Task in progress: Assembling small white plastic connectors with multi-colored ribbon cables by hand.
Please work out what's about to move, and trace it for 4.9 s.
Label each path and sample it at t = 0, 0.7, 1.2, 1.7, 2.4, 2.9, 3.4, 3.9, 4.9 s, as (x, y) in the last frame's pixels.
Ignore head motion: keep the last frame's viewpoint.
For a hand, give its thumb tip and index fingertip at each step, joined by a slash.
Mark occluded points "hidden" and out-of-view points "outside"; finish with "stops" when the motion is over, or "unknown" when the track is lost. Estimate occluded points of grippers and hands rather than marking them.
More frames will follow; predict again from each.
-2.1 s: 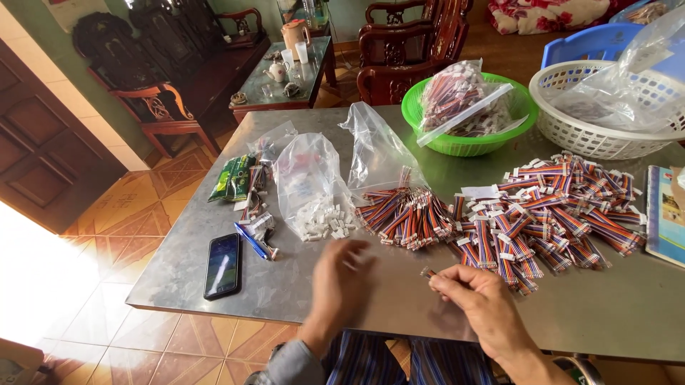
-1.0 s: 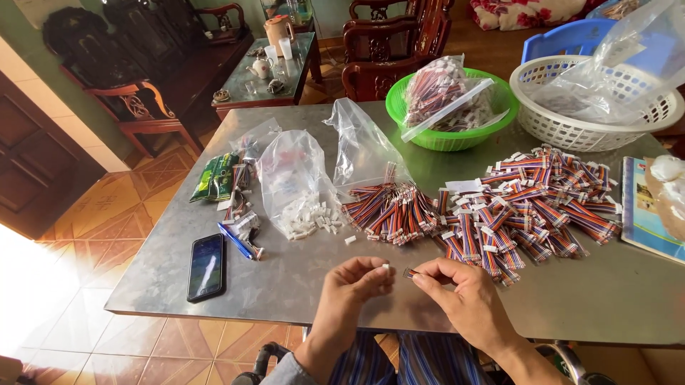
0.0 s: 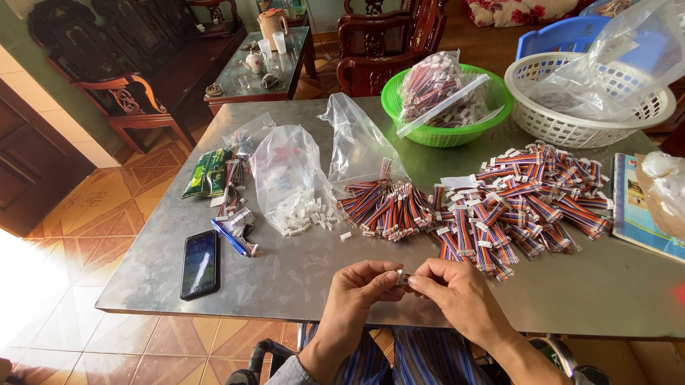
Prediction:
multi-colored ribbon cable: (408, 279) (411, 281) (409, 282) (408, 280) (406, 280) (406, 284) (404, 283) (452, 239) hidden
small white plastic connector: (400, 276) (402, 279) (402, 280) (402, 278) (398, 278) (413, 261) (428, 246) (441, 232) hidden
left hand: (397, 275)/(402, 269) (399, 281)/(403, 272) (398, 280)/(403, 273) (396, 280)/(402, 273) (395, 270)/(400, 282) (401, 278)/(404, 290) (396, 273)/(396, 289) (370, 218)/(367, 216) (366, 236)/(362, 207)
right hand: (410, 279)/(418, 298) (415, 282)/(418, 298) (411, 280)/(418, 299) (409, 280)/(413, 296) (401, 286)/(406, 298) (405, 283)/(406, 297) (402, 285)/(402, 297) (451, 228)/(456, 226) (400, 264)/(402, 249)

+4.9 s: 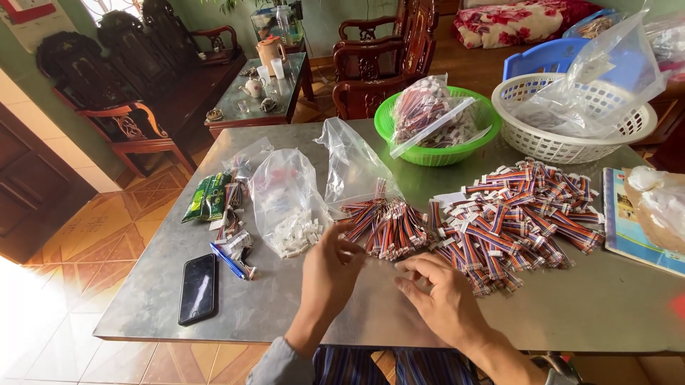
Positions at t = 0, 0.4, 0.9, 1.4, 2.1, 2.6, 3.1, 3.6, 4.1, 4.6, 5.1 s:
multi-colored ribbon cable: (369, 255) (402, 276) (402, 317) (408, 322) (410, 283) (406, 290) (400, 293) (401, 296) (403, 295) stops
small white plastic connector: (342, 256) (342, 256) (342, 256) (342, 256) (371, 273) (396, 287) (391, 290) (392, 293) (394, 295) stops
left hand: (361, 256)/(356, 227) (398, 299)/(383, 268) (395, 300)/(392, 290) (397, 298)/(393, 306) (346, 255)/(347, 255) (395, 291)/(393, 290) (383, 284)/(390, 281) (385, 284)/(392, 284) (389, 288)/(396, 286) (393, 303)/(399, 290) (393, 300)/(399, 293)
right hand: (394, 284)/(396, 268) (392, 297)/(390, 295) (393, 303)/(397, 317) (393, 309)/(402, 325) (414, 286)/(415, 302) (405, 293)/(400, 301) (405, 297)/(400, 304) (404, 299)/(403, 309) (404, 299)/(410, 315) (408, 304)/(411, 318) (407, 304)/(410, 316)

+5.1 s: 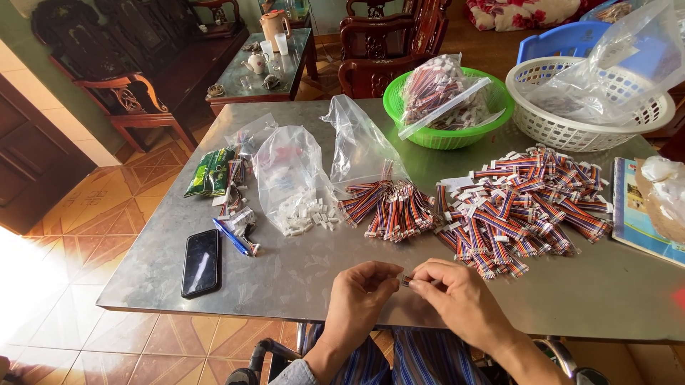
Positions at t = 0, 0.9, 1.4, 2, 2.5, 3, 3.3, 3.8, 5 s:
multi-colored ribbon cable: (408, 281) (413, 281) (415, 281) (405, 278) (405, 279) (404, 280) (412, 279) (464, 249) (456, 242)
small white plastic connector: (401, 279) (402, 275) (402, 276) (397, 275) hidden hidden hidden hidden (456, 224)
left hand: (397, 280)/(404, 273) (399, 277)/(405, 269) (398, 277)/(403, 269) (394, 268)/(398, 280) (396, 268)/(398, 284) (399, 270)/(399, 286) (408, 270)/(405, 284) (348, 215)/(353, 223) (409, 283)/(408, 290)
right hand: (411, 284)/(414, 296) (405, 286)/(410, 297) (407, 286)/(410, 297) (402, 282)/(401, 288) (403, 281)/(404, 291) (402, 281)/(399, 295) (410, 280)/(412, 295) (442, 249)/(447, 234) (404, 278)/(407, 283)

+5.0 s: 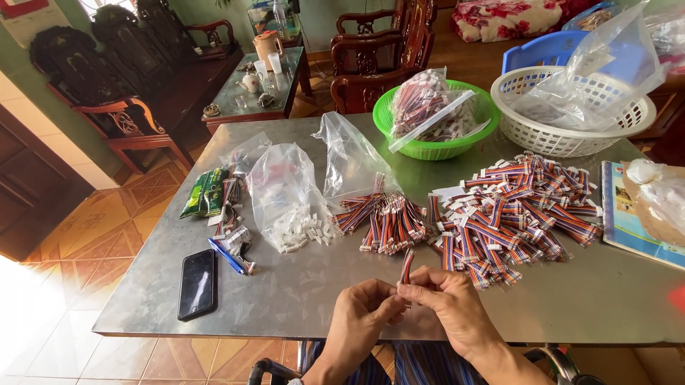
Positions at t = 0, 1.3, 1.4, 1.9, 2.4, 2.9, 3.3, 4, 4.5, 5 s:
multi-colored ribbon cable: (407, 273) (409, 315) (410, 315) (397, 287) (414, 273) (405, 279) (404, 281) (399, 285) stops
small white plastic connector: hidden hidden hidden hidden (319, 251) (355, 267) (390, 281) (391, 283) stops
left hand: (403, 295)/(403, 302) (401, 292)/(395, 294) (398, 290)/(395, 289) (389, 282)/(388, 291) (330, 248)/(330, 244) (353, 269)/(355, 268) (385, 280)/(389, 279) (385, 278)/(395, 271) (386, 279)/(396, 274) (388, 281)/(399, 278)
right hand: (399, 291)/(402, 295) (395, 298)/(400, 314) (398, 297)/(403, 311) (394, 291)/(388, 296) (417, 279)/(418, 291) (409, 283)/(416, 299) (408, 285)/(403, 291) (402, 289)/(401, 298) (400, 290)/(400, 301) (403, 292)/(412, 312)

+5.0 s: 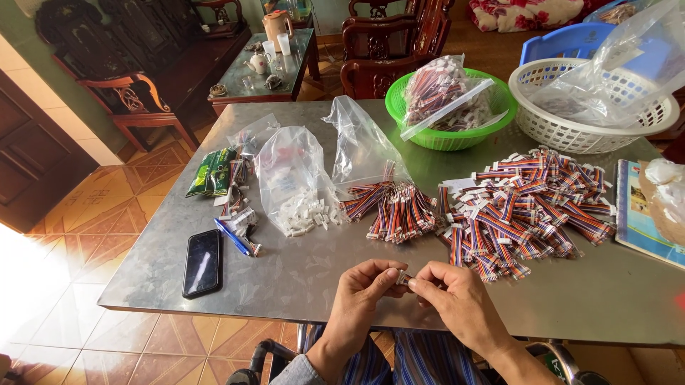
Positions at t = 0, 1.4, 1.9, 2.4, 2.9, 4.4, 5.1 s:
multi-colored ribbon cable: (409, 279) (412, 280) (412, 281) (408, 280) (406, 283) (438, 258) (428, 267)
small white plastic connector: (401, 277) (406, 280) (404, 279) (400, 278) hidden (426, 251) (417, 261)
left hand: (397, 270)/(407, 268) (399, 278)/(409, 272) (401, 278)/(410, 272) (398, 271)/(402, 283) (403, 275)/(406, 288) (394, 239)/(385, 241) (414, 261)/(412, 272)
right hand: (411, 282)/(419, 302) (415, 282)/(415, 291) (409, 286)/(414, 298) (402, 289)/(401, 288) (405, 284)/(405, 296) (431, 262)/(435, 269) (421, 275)/(419, 281)

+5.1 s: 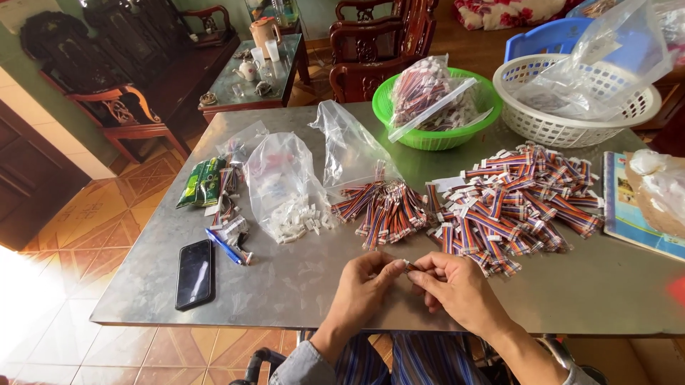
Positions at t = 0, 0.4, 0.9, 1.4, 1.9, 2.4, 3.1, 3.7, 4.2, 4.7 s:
black smartphone: (195, 275) (195, 275) (195, 275) (195, 275) (195, 275) (195, 275) (195, 275) (208, 278) (226, 288) (223, 288)
multi-colored ribbon cable: hidden hidden (368, 227) (393, 262) (401, 294) (407, 316) (396, 279) (413, 283) (426, 286) (428, 287)
left hand: (403, 263)/(402, 274) (401, 268)/(397, 286) (364, 244)/(362, 246) (397, 284)/(381, 268) (393, 307)/(385, 281) (401, 287)/(396, 291) (342, 298)/(336, 287) (227, 293)/(189, 275) (253, 324)/(205, 295) (253, 330)/(199, 297)
right hand: (411, 277)/(410, 283) (406, 282)/(412, 298) (413, 261)/(417, 260) (387, 282)/(385, 285) (392, 285)/(393, 287) (394, 299)/(404, 312) (399, 286)/(396, 292) (418, 290)/(417, 299) (430, 290)/(429, 299) (430, 292)/(430, 300)

